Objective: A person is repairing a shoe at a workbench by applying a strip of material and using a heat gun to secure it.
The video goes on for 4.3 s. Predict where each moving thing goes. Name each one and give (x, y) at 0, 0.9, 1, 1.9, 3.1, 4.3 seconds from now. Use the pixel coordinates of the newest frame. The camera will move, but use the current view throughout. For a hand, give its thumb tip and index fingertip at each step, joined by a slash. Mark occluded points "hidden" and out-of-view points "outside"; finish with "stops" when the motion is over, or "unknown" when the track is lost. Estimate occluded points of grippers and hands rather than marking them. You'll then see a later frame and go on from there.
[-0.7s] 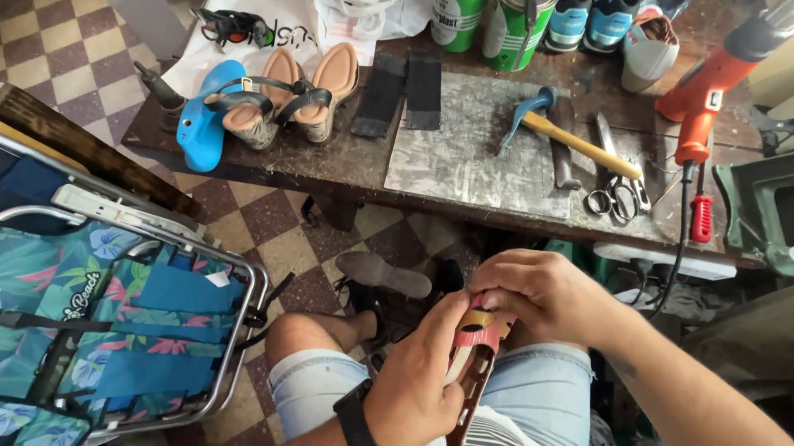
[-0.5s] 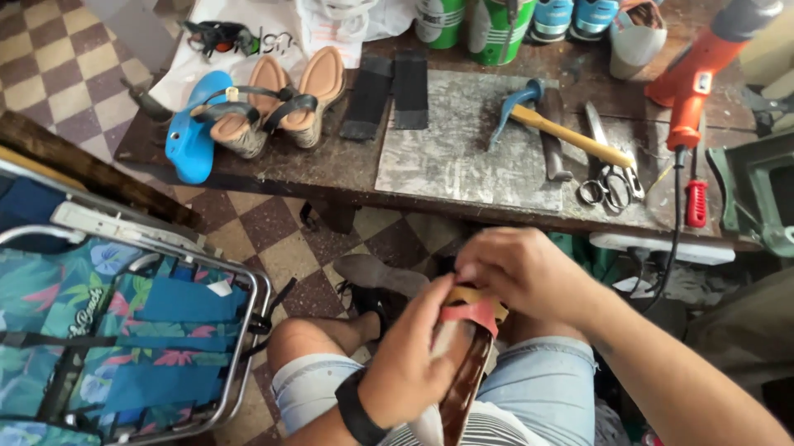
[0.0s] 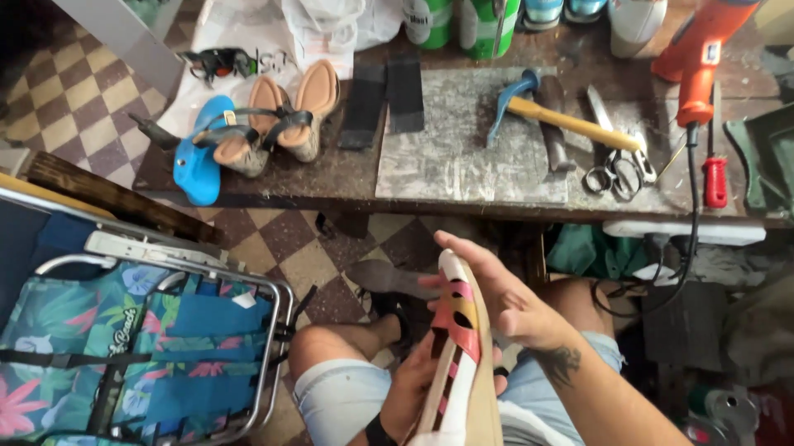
white wedge shoe with pink and tan straps: (460, 362) (476, 398) (476, 400) (481, 401) (471, 402) (449, 329)
left hand: (451, 351)/(475, 322) (478, 388)/(460, 402) (477, 388)/(457, 403) (488, 404)/(465, 414) (474, 402)/(459, 414) (454, 340)/(456, 347)
right hand: (507, 318)/(448, 241) (496, 389)/(458, 286) (496, 391)/(460, 288) (516, 376)/(475, 293) (497, 363)/(463, 309) (475, 331)/(444, 304)

